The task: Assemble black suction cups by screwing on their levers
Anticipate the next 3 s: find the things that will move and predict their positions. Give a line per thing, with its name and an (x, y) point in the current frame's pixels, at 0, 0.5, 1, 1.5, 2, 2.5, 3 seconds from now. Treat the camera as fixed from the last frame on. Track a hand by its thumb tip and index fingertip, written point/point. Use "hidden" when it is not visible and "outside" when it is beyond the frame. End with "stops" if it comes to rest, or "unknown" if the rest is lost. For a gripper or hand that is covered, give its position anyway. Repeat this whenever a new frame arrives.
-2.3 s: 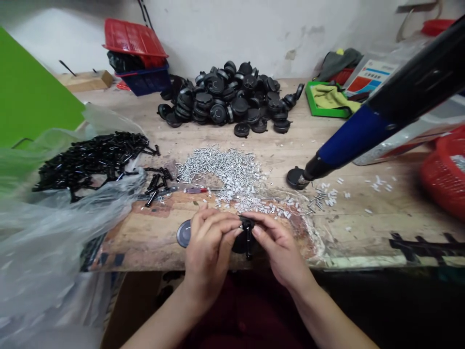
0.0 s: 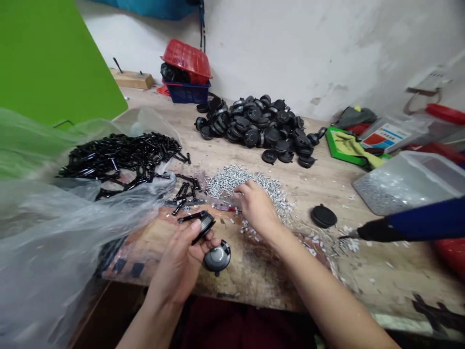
black suction cup: (204, 229) (214, 227) (220, 229) (235, 240) (255, 254) (273, 261) (298, 276)
glossy black lever: (191, 217) (203, 216) (208, 218) (228, 226) (248, 238) (269, 246) (293, 258)
small silver screw: hidden hidden hidden (250, 229) (274, 245) (295, 254) hidden
left hand: (201, 222)/(204, 220) (213, 222)/(215, 219) (222, 225)/(223, 220) (243, 237)/(243, 228) (272, 256)/(258, 229) (293, 270)/(278, 241) (311, 282)/(301, 261)
right hand: (239, 196)/(235, 196) (247, 190)/(245, 193) (252, 186)/(246, 185) (256, 228)/(270, 206) (278, 243)/(292, 224) (299, 254)/(304, 242) (308, 268)/(304, 255)

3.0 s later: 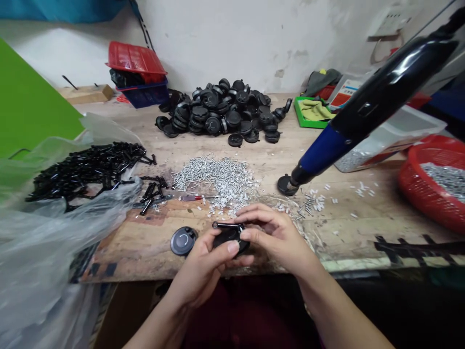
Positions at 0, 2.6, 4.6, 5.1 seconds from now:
black suction cup: (230, 240) (239, 245) (240, 258) (242, 264)
blue and black electric screwdriver: (331, 145) (346, 313) (330, 257) (347, 227)
glossy black lever: (227, 226) (233, 232) (241, 243) (244, 250)
left hand: (240, 242)/(239, 228) (254, 239)/(247, 235) (260, 258)/(251, 257) (261, 266)/(255, 260)
right hand: (240, 232)/(236, 222) (282, 274)/(294, 272) (268, 246)/(300, 214) (289, 221)/(330, 175)

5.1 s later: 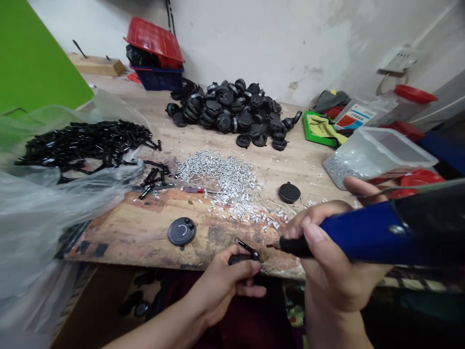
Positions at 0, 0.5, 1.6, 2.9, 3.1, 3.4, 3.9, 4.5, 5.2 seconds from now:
black suction cup: (243, 260) (214, 252) (147, 219) stops
blue and black electric screwdriver: (361, 236) (351, 181) stops
glossy black lever: (246, 247) (214, 238) (141, 215) stops
glossy black lever: hidden hidden hidden (184, 209) (190, 221) (191, 220) (199, 218) (183, 251) (190, 227)
small white plastic sleeve: hidden hidden hidden (200, 201) (200, 209) (200, 214) hidden hidden hidden
left hand: (260, 264)/(254, 258) (232, 259)/(225, 234) (123, 194)/(129, 186) (189, 197)/(193, 196) (196, 208)/(198, 208) (196, 211)/(195, 210) (197, 215)/(193, 215) (182, 251)/(185, 249) (187, 230)/(189, 228)
right hand: (307, 222)/(353, 185) (245, 288)/(239, 271) (196, 202)/(188, 199) (211, 202)/(200, 202) (208, 210)/(205, 200) (209, 213)/(210, 201) (203, 217)/(210, 204) (196, 248)/(192, 235) (193, 227)/(183, 221)

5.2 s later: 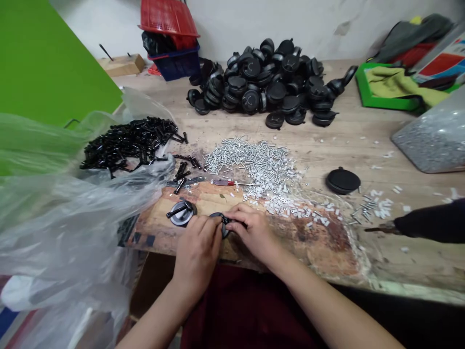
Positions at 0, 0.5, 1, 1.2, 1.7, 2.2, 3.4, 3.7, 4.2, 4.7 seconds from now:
black suction cup: (219, 225) (218, 225) (223, 231) (231, 242) (237, 256) (239, 246) (255, 219) (264, 213) (273, 212) (283, 219)
glossy black lever: (224, 223) (219, 221) (214, 223) (222, 227) (229, 236) (231, 228) (251, 219) (258, 213) (269, 215) (274, 231)
left hand: (222, 228)/(224, 224) (216, 230)/(219, 230) (216, 231)/(218, 219) (220, 235)/(221, 221) (227, 247)/(228, 235) (228, 236)/(230, 223) (222, 181)/(224, 181) (239, 190)/(242, 192) (249, 188)/(249, 193) (267, 210)/(272, 210)
right hand: (227, 223)/(217, 217) (224, 219)/(219, 218) (230, 222)/(227, 207) (215, 269)/(232, 211) (226, 273)/(228, 230) (225, 287)/(235, 219) (259, 218)/(254, 203) (266, 212)/(261, 199) (276, 212)/(274, 195) (280, 218)/(283, 191)

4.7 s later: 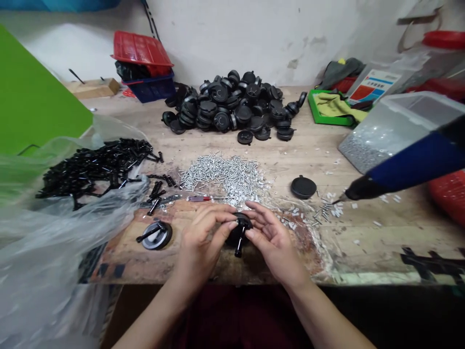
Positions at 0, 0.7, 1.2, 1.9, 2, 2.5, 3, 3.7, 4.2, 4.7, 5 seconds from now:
black suction cup: (238, 231) (237, 238) (236, 242) (235, 243) (235, 243) (209, 249) (144, 242) (156, 238) (160, 239) (192, 246) (208, 250)
glossy black lever: (240, 242) (238, 251) (239, 251) (238, 253) (236, 253) (206, 246) (134, 233) (147, 228) (150, 229) (182, 233) (199, 235)
small silver screw: hidden hidden hidden hidden hidden hidden hidden hidden (163, 207) (194, 231) (215, 233)
left hand: (232, 223)/(236, 223) (228, 230)/(232, 230) (229, 236)/(236, 230) (224, 249)/(239, 237) (224, 250)/(238, 237) (217, 252)/(207, 222) (149, 242)/(156, 222) (159, 236)/(165, 222) (162, 238)/(168, 223) (208, 245)/(195, 221) (223, 250)/(217, 226)
right hand: (246, 229)/(248, 203) (246, 237)/(245, 201) (243, 238)/(244, 204) (240, 240)/(243, 205) (241, 239)/(242, 208) (210, 245)/(210, 225) (151, 235)/(154, 233) (184, 189)/(184, 194) (171, 205)/(163, 207) (199, 231)/(194, 235) (217, 233)/(214, 233)

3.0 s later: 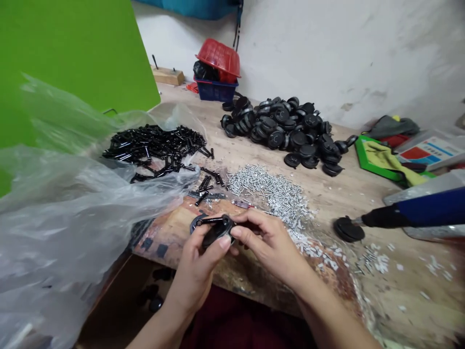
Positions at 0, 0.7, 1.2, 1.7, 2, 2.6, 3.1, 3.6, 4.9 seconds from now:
black suction cup: (219, 234) (225, 232) (230, 235) (264, 253) (281, 264) (316, 278) (307, 278) (304, 280) (301, 286)
blue and black electric screwdriver: (432, 208) (432, 208) (432, 208) (432, 208) (432, 208) outside hidden hidden outside
glossy black lever: (212, 221) (217, 219) (223, 222) (256, 237) (273, 246) (309, 259) (302, 261) (299, 262) (299, 269)
small silver screw: hidden hidden (243, 207) (278, 241) (300, 250) hidden hidden hidden hidden
left hand: (228, 236)/(226, 217) (231, 232)/(231, 220) (236, 235)/(237, 221) (282, 259)/(267, 230) (300, 271)/(286, 242) (335, 283)/(319, 266) (331, 285)/(309, 263) (327, 286)/(308, 264) (325, 298)/(310, 289)
right hand: (232, 229)/(228, 227) (235, 190)/(233, 195) (251, 206)/(244, 207) (284, 243)/(275, 244) (301, 251)/(299, 250) outside unknown

